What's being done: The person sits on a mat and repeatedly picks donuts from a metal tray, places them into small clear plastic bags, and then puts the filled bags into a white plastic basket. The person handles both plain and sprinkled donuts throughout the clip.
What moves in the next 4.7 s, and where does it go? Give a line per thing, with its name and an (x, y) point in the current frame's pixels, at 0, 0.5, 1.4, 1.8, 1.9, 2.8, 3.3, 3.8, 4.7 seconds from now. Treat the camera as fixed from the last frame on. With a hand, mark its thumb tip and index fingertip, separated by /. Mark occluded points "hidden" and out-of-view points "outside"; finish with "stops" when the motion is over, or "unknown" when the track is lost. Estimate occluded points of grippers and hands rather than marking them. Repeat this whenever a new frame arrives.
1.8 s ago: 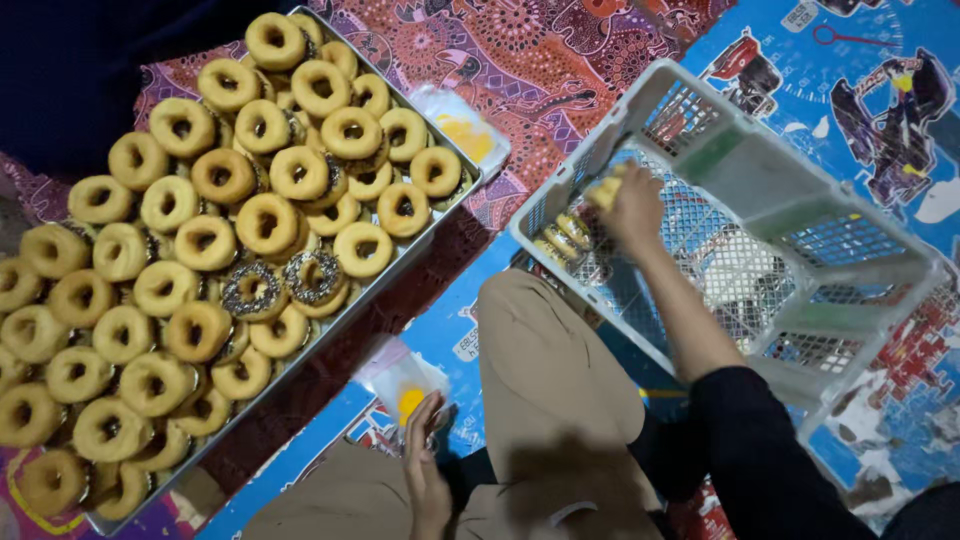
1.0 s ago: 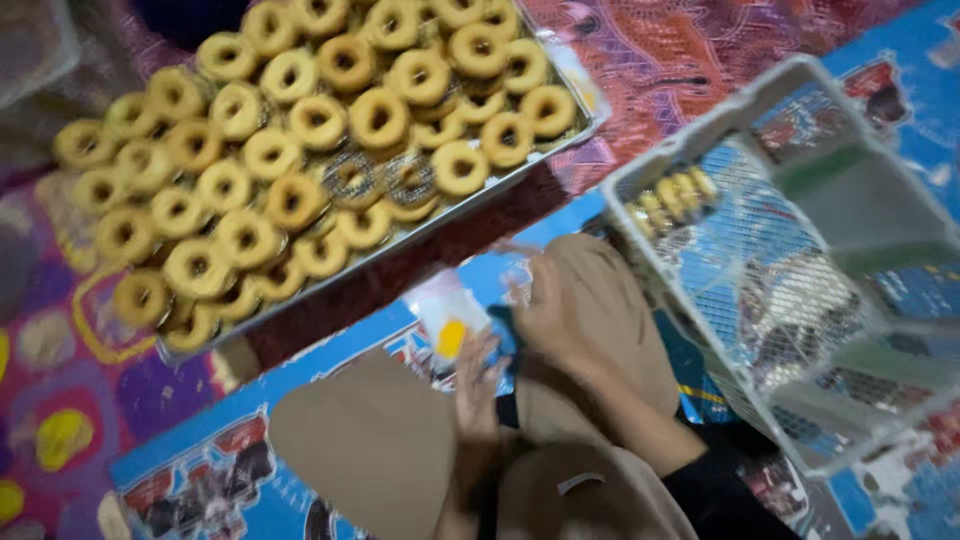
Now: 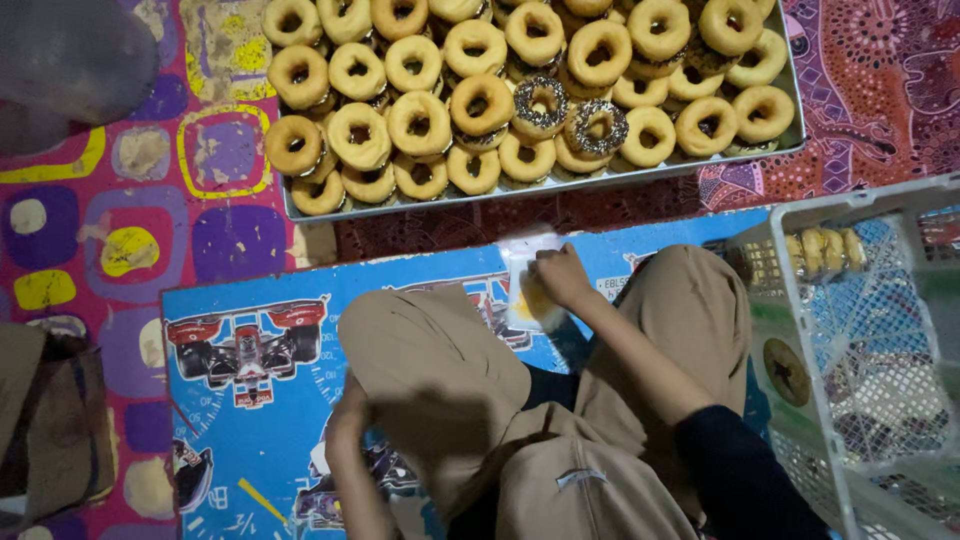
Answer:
sprinkled chocolate donut: (597, 127) (597, 127) (626, 179) (563, 292) (575, 304) (588, 369) (605, 427) (551, 392) (497, 360)
clear plastic bag with yellow logo: (531, 288) (567, 287) (476, 239) (498, 254) (500, 261) (578, 366) (604, 421) (552, 387) (497, 354)
left hand: (350, 406)/(335, 386) (613, 307)/(613, 286) (431, 229)/(454, 203) (467, 255)/(476, 220) (468, 262)/(479, 228) (526, 293)/(537, 274) (582, 380)/(588, 381) (538, 350)/(570, 346) (482, 331)/(507, 312)
right hand: (537, 277)/(537, 278) (593, 320)/(577, 296) (614, 215)/(661, 173) (571, 329)/(606, 287) (572, 338)/(605, 292) (589, 372)/(585, 361) (614, 410)/(584, 388) (687, 282)/(699, 264) (691, 269)/(695, 253)

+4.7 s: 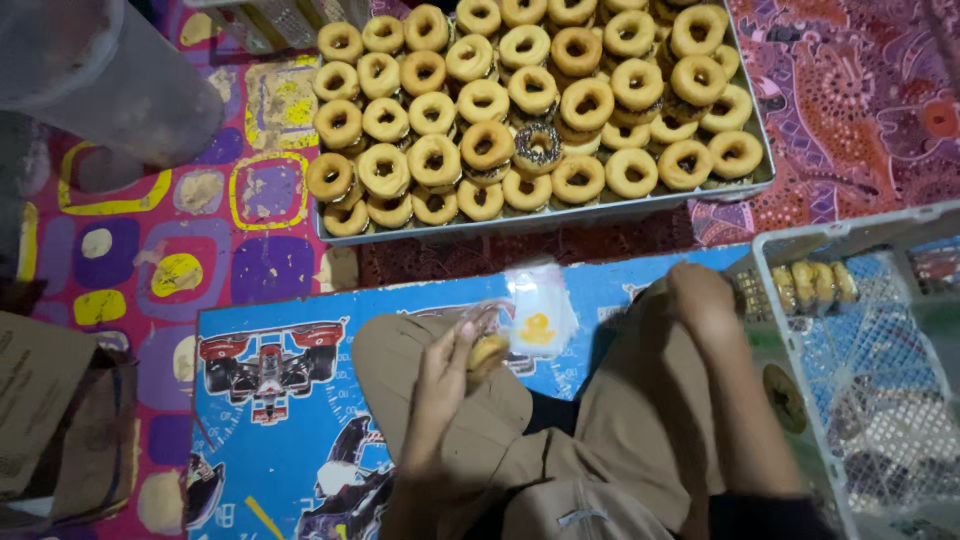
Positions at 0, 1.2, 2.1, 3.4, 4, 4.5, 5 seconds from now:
sprinkled chocolate donut: (485, 354) (480, 366) (488, 382) (406, 345) (456, 272) (464, 279) (464, 279)
clear plastic bag with yellow logo: (485, 347) (480, 358) (487, 373) (406, 345) (456, 272) (464, 279) (464, 279)
clear plastic bag with yellow logo: hidden hidden hidden hidden (532, 316) (537, 319) (597, 259)
left hand: (470, 323)/(495, 312) (459, 331)/(480, 313) (465, 327)/(473, 330) (398, 361)/(394, 362) (452, 288)/(444, 280) (527, 326)/(504, 314) (583, 319)/(592, 305)
right hand: (663, 280)/(664, 265) (665, 279)/(664, 257) (504, 328)/(503, 326) (440, 340)/(444, 349) (534, 301)/(538, 296) (534, 304)/(536, 305) (579, 304)/(586, 264)

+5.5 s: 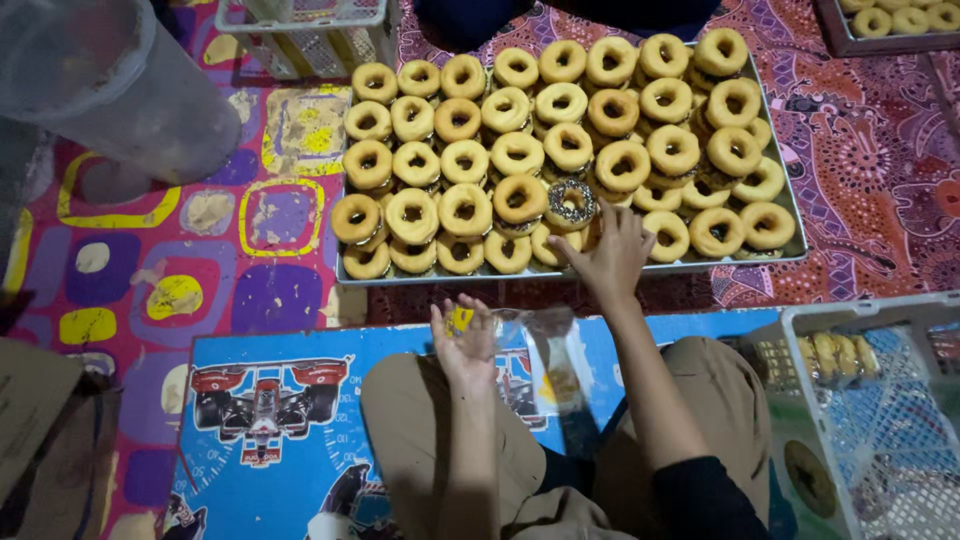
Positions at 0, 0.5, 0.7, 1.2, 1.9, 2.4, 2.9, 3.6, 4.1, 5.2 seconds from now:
sprinkled chocolate donut: (570, 201) (577, 228) (600, 294) (586, 373) (589, 405) (566, 367) (652, 500) (513, 401) (559, 406) (483, 343)
clear plastic bag with yellow logo: (468, 321) (478, 313) (490, 315) (540, 339) (576, 395) (560, 361) (646, 487) (508, 393) (557, 406) (483, 343)
left hand: (432, 312)/(446, 306) (444, 310)/(465, 300) (454, 310)/(480, 298) (506, 333)/(530, 306) (536, 393)/(564, 318) (540, 348)/(561, 328) (619, 424)/(637, 415) (495, 389)/(489, 355) (529, 363)/(545, 362) (472, 342)/(458, 344)
right hand: (554, 242)/(599, 210) (571, 245)/(604, 216) (590, 310)/(616, 283) (576, 387)/(607, 356) (595, 417)/(607, 379) (622, 425)/(622, 429) (632, 426)/(637, 399) (665, 350)/(668, 315) (545, 416)/(552, 361) (549, 375)/(548, 364)

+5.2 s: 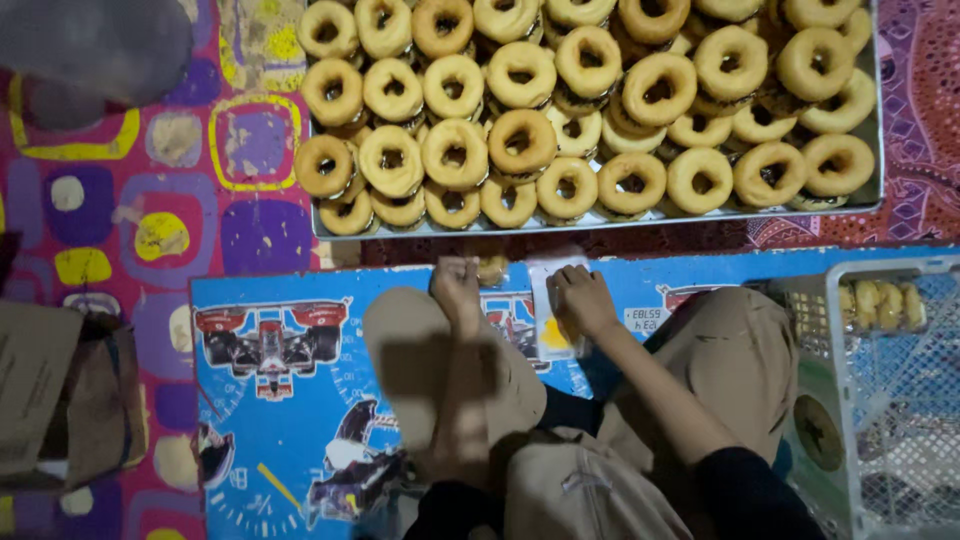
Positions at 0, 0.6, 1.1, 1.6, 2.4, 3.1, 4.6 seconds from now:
sprinkled chocolate donut: (485, 266) (480, 243) stops
sprinkled chocolate donut: (521, 143) (521, 143) (521, 143) (512, 115) (580, 339) (610, 413) (545, 397)
clear plastic bag with yellow logo: (485, 266) (480, 243) stops
clear plastic bag with yellow logo: (558, 312) (565, 306) (541, 305) (477, 262) (566, 314) (591, 378) (538, 377)
left hand: (474, 260)/(458, 262) (570, 288)/(566, 285) (516, 293)/(521, 275) (446, 268)/(467, 259) (527, 297)/(549, 250) (563, 323)/(557, 286) (499, 324)/(520, 313)
right hand: (558, 295)/(558, 283) (583, 310)/(579, 305) (532, 353)/(533, 307) (519, 135)/(534, 100) (583, 366)/(613, 321) (624, 398)/(617, 387) (546, 347)/(547, 297)

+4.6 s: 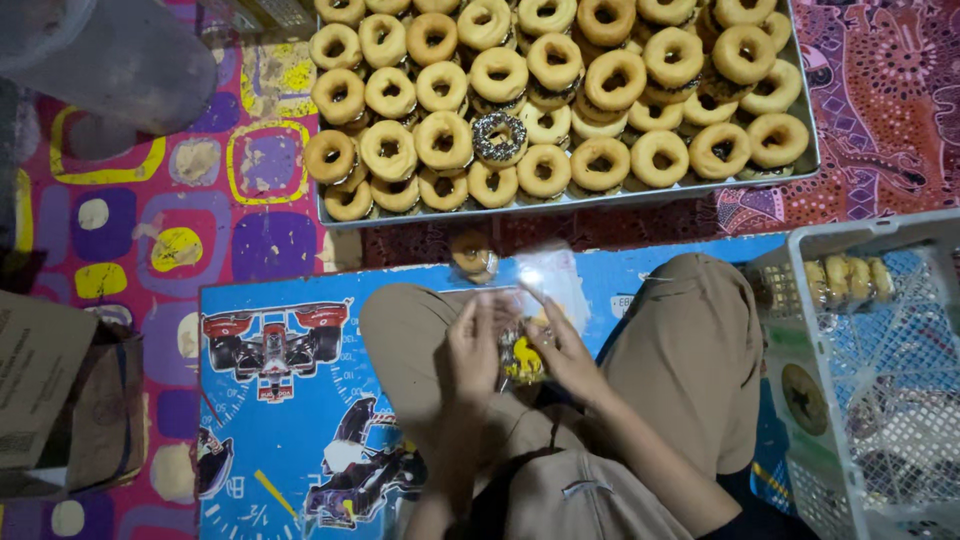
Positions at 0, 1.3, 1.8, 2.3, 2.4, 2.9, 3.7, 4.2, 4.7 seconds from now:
sprinkled chocolate donut: (474, 264) hidden hidden (481, 273) (485, 273) (565, 296) (783, 402) (931, 272) (915, 269)
sprinkled chocolate donut: (471, 251) hidden hidden (481, 264) (485, 266) (564, 274) (798, 382) (952, 263) (940, 266)
sprinkled chocolate donut: (523, 354) (484, 266) (486, 270) (483, 257) (487, 260) (567, 258) (799, 363) outside outside
clear plastic bag with yellow logo: (522, 351) (482, 263) (484, 267) (481, 257) (485, 259) (566, 251) (815, 361) outside outside
left hand: (484, 300)/(504, 295) (471, 250)/(449, 255) (463, 252)/(446, 258) (463, 241)/(459, 242) (460, 242)/(461, 257) (585, 314)/(538, 247) (753, 413)/(749, 315) (638, 278)/(635, 259) (495, 287)/(527, 275)
right hand: (528, 325)/(528, 284) (486, 259)/(498, 259) (486, 267)/(504, 263) (483, 259)/(507, 259) (482, 264)/(509, 262) (567, 315)/(590, 252) (784, 401)/(839, 357) (926, 263)/outside outside

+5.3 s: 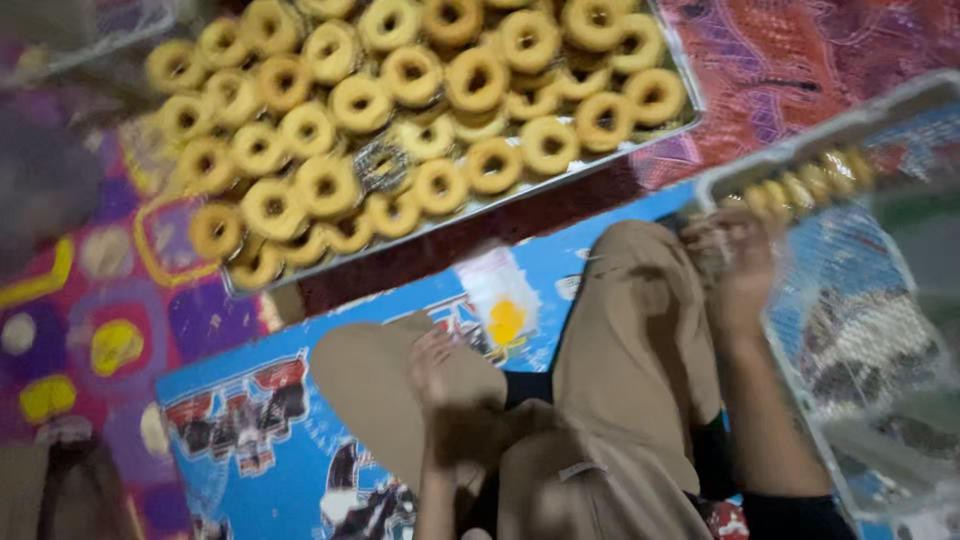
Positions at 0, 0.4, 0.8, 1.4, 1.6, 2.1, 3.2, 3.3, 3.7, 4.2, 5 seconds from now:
sprinkled chocolate donut: (381, 165) (381, 165) (381, 165) (381, 165) (381, 165) (408, 323) (486, 421) (479, 412) (416, 372) (428, 380) (379, 374)
clear plastic bag with yellow logo: hidden (489, 290) (492, 314) (392, 299) (352, 306) (374, 302) (477, 428) (471, 422) (404, 377) (418, 392) (373, 377)
left hand: (432, 345)/(435, 329) (514, 335)/(503, 316) (474, 304)/(466, 296) (360, 300)/(371, 277) (321, 306)/(332, 295) (340, 315)/(355, 287) (472, 392)/(470, 395) (466, 398)/(466, 405) (378, 369)/(381, 336) (359, 374)/(371, 361) (356, 383)/(352, 391)
right hand: (711, 238)/(711, 223) (494, 300)/(496, 296) (510, 315)/(500, 309) (424, 335)/(406, 298) (396, 207)/(417, 157) (420, 346)/(421, 307) (464, 423)/(421, 409) (463, 413)/(444, 397) (538, 293)/(524, 257) (419, 370)/(409, 331) (450, 340)/(448, 341)

